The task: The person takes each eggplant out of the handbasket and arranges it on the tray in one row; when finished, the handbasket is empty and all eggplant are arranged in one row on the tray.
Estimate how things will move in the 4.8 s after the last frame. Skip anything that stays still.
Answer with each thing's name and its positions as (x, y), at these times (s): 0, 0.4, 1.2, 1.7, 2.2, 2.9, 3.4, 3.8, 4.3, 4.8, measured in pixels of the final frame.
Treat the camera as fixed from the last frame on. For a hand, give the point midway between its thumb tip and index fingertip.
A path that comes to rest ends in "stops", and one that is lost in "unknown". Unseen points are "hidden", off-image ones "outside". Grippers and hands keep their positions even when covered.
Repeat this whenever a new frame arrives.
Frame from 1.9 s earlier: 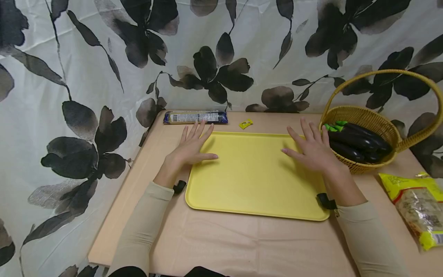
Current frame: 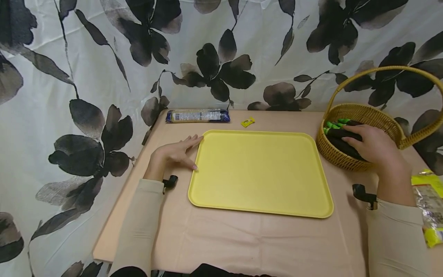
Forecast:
dark purple eggplant: (349, 136) (350, 133) (305, 133) (275, 139) (252, 146) (224, 160) (214, 161) (210, 161) stops
right hand: (344, 133) (349, 128) (305, 129) (270, 132) (243, 140) (217, 154) (207, 156) (202, 155) (203, 152) (222, 139)

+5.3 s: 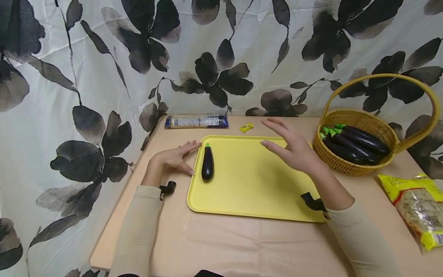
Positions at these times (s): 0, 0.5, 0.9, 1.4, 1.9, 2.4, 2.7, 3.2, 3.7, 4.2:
dark purple eggplant: (354, 148) (354, 148) (354, 148) (354, 148) (354, 148) (354, 148) (354, 148) (346, 147) (336, 144) (328, 134)
right hand: (262, 132) (300, 121) (317, 120) (341, 125) (340, 141) (337, 145) (340, 146) (341, 149) (338, 143) (327, 135)

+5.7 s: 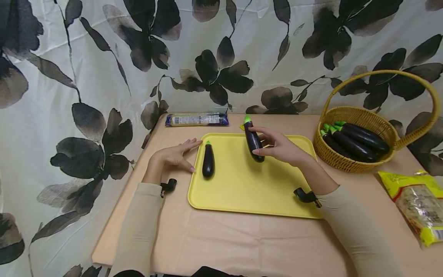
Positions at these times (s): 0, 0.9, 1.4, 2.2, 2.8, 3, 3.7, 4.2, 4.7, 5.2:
dark purple eggplant: (253, 141) (231, 156) (225, 159) (222, 162) stops
right hand: (250, 141) (225, 154) (219, 157) (217, 159) (216, 158) (219, 153) (260, 137) (285, 130) (306, 124) (326, 124)

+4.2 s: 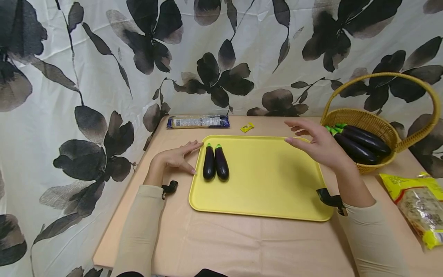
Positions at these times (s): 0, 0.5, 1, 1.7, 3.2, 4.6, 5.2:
dark purple eggplant: (356, 148) (356, 148) (356, 148) (356, 148) (347, 147) (323, 129) (292, 136)
right hand: (285, 131) (306, 126) (326, 125) (341, 136) (345, 142) (326, 121) (293, 127)

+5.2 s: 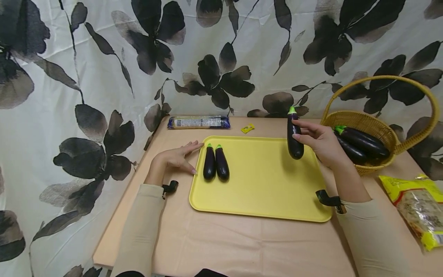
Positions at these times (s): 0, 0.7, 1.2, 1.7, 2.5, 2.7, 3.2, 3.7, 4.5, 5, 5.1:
dark purple eggplant: (294, 135) (264, 146) (251, 151) (243, 155) (236, 161) stops
right hand: (294, 127) (261, 140) (245, 147) (236, 151) (230, 156) (229, 157) (228, 157) (229, 154) (283, 124) (315, 116) (320, 115)

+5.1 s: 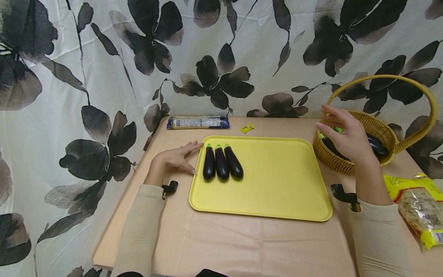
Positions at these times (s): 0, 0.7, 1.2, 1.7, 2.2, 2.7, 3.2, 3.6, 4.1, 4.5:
dark purple eggplant: (372, 144) (372, 144) (372, 144) (359, 137) (358, 138) (357, 139) (360, 140) (356, 136) (345, 134) (319, 137)
right hand: (320, 115) (342, 117) (350, 125) (354, 132) (353, 136) (356, 139) (358, 134) (352, 124) (343, 123) (318, 126)

